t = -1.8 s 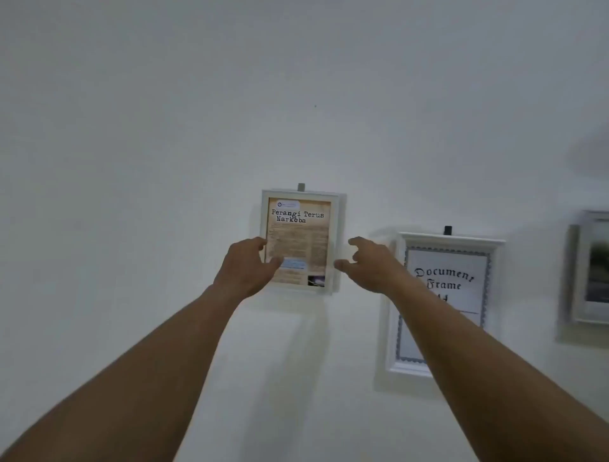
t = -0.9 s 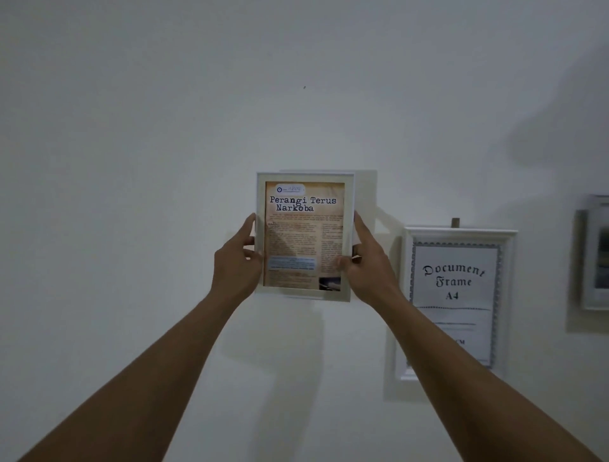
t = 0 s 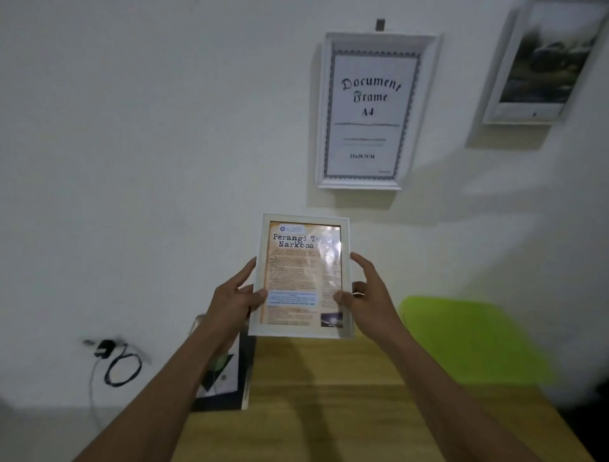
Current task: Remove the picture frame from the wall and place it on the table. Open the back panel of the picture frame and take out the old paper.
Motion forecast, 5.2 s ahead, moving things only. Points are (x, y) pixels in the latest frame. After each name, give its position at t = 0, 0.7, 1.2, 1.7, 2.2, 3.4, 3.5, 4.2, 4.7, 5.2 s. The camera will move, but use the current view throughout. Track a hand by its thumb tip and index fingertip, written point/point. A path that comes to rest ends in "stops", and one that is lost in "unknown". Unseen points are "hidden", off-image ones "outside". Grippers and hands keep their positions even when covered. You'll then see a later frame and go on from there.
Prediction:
small white picture frame: (304, 276) (315, 363) (331, 372) (330, 395) (329, 399) stops
brown back panel: hidden hidden (330, 373) (329, 395) (329, 400) stops
printed "Perangi Terus Narkoba" paper: (304, 275) (322, 366) hidden hidden hidden hidden hidden hidden hidden hidden
left hand: (264, 294)/(256, 259) (310, 393)/(310, 353) (313, 384)/(303, 357) (306, 400)/(295, 372) (306, 404)/(302, 386) (309, 451)/(295, 389) (309, 450)/(295, 389) stops
right hand: (339, 294)/(348, 255) (316, 339)/(326, 330) (357, 358)/(358, 329) (359, 390)/(365, 362) (362, 399)/(358, 392) (335, 449)/(329, 447) (335, 450)/(328, 445) (357, 398)/(360, 385) stops

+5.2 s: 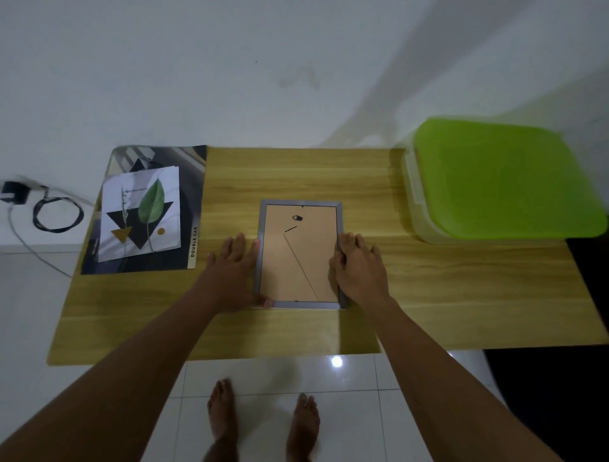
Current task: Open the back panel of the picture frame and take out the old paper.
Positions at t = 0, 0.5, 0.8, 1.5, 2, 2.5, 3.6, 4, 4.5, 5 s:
brown back panel: (300, 253) (300, 253) (300, 253) (300, 253) (298, 253) (300, 254) (298, 253) (299, 253) (319, 215) (359, 201)
right hand: (340, 251)/(343, 237) (304, 207)/(307, 199) (302, 201)/(306, 201) (301, 199)/(307, 202) (299, 260)/(312, 254) (300, 259)/(316, 250) (302, 202)/(306, 203) (298, 252)/(314, 243) (314, 214)/(334, 204) (361, 202)/(366, 196)

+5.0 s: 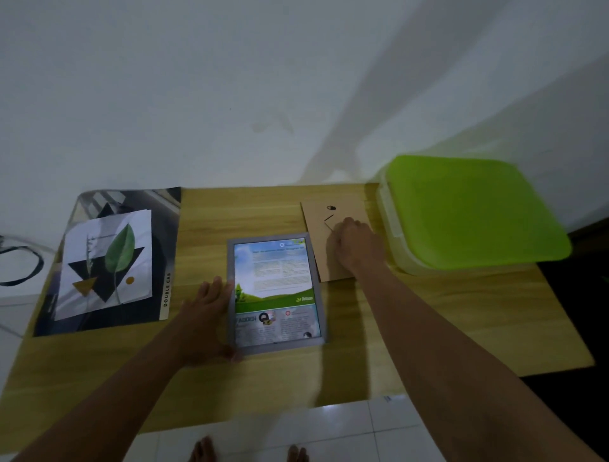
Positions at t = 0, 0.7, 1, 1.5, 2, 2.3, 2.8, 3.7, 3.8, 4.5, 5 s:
printed "Perangi Terus Narkoba" paper: (275, 291) (275, 291) (250, 310) (253, 303) (247, 313) (247, 297) (256, 266) (415, 341) (415, 343) (401, 335) (412, 328)
left hand: (244, 355)/(228, 274) (246, 356)/(231, 275) (258, 335)/(230, 274) (252, 314)/(230, 271) (243, 307)/(226, 281) (234, 284)/(230, 278) (240, 260)/(235, 255) (385, 349)/(369, 315) (386, 350)/(375, 316) (396, 348)/(380, 307) (326, 315)/(310, 288)
right hand: (341, 238)/(345, 231) (288, 275)/(305, 243) (279, 304)/(296, 257) (274, 306)/(285, 265) (272, 304)/(285, 274) (255, 302)/(269, 283) (296, 291)/(287, 260) (454, 359)/(447, 330) (456, 364)/(449, 340) (427, 357)/(428, 322) (382, 313)/(376, 297)

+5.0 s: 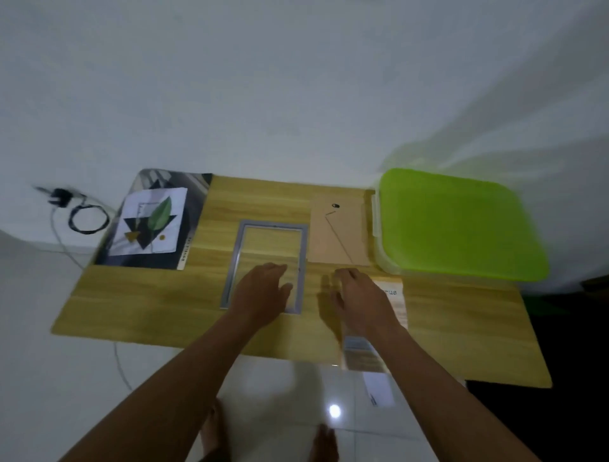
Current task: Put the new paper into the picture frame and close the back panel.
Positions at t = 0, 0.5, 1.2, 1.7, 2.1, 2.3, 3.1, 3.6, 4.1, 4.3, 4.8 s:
leaf print paper: (149, 222) (149, 222) (145, 220) (145, 211) (144, 198) (147, 194) (203, 223) (248, 257) (263, 270) (263, 268) (262, 263)
left hand: (290, 282)/(285, 261) (144, 237)/(142, 235) (131, 230)/(126, 212) (128, 224)/(117, 202) (117, 197)/(114, 188) (114, 185)/(118, 175) (188, 201)/(194, 197) (225, 252)/(222, 232) (240, 265)/(232, 244) (245, 281)/(239, 247) (246, 278)/(241, 246)
right hand: (337, 290)/(338, 278) (187, 230)/(195, 219) (157, 227)/(173, 220) (170, 215)/(166, 214) (177, 203)/(167, 198) (181, 201)/(172, 199) (214, 226)/(217, 207) (270, 274)/(282, 243) (274, 283)/(292, 264) (268, 289)/(280, 264) (263, 280)/(281, 256)

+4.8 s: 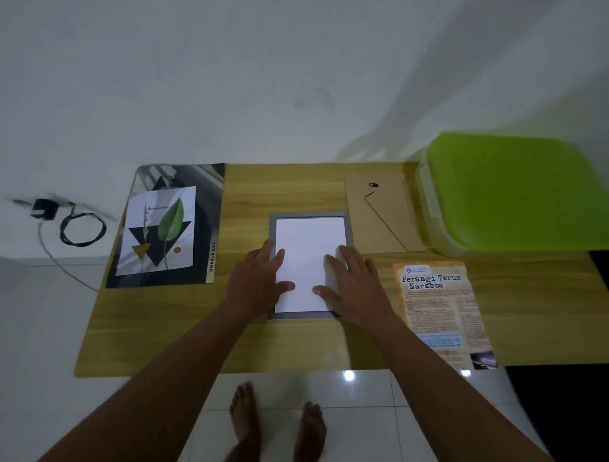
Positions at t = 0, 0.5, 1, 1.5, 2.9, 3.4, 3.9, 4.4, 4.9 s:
brown back panel: (383, 212) (383, 212) (379, 212) (380, 199) (305, 263) stops
left hand: (295, 283)/(281, 246) (270, 271)/(267, 241) (264, 273)/(266, 235) stops
right hand: (317, 284)/(329, 253) (354, 234)/(370, 214) (378, 211)/(387, 209) (381, 200)/(395, 191) (301, 258)/(320, 251) (303, 255)/(322, 248) (300, 254)/(319, 247) (300, 261)/(316, 243) (298, 304)/(314, 252)

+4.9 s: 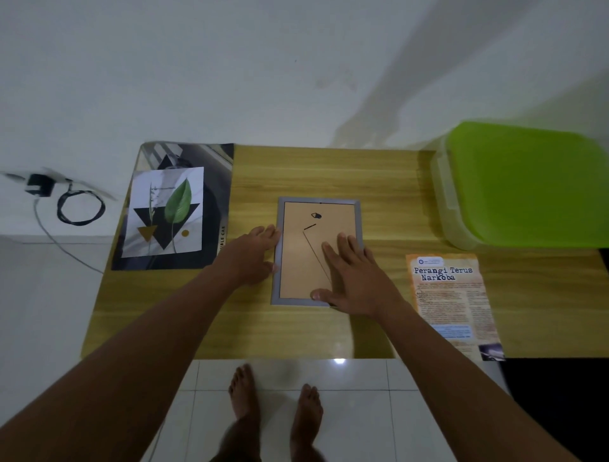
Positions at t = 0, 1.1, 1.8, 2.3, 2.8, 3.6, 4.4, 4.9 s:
small white picture frame: (319, 251) (318, 251) (317, 252) (319, 252) (319, 252) (319, 252) (317, 248) (332, 216)
brown back panel: (319, 251) (318, 251) (318, 251) (318, 251) (318, 251) (318, 251) (316, 247) (333, 216)
left hand: (276, 264)/(279, 224) (277, 264)/(278, 223) (277, 264)/(278, 224) (277, 262)/(279, 224) (278, 262)/(280, 222) (278, 262)/(280, 223) (276, 256)/(281, 230) (291, 239)/(283, 201)
right hand: (313, 292)/(327, 240) (332, 276)/(359, 248) (331, 274)/(356, 252) (329, 228)/(334, 198) (319, 226)/(322, 205) (321, 226)/(324, 200) (354, 252)/(358, 236) (376, 222)/(388, 193)

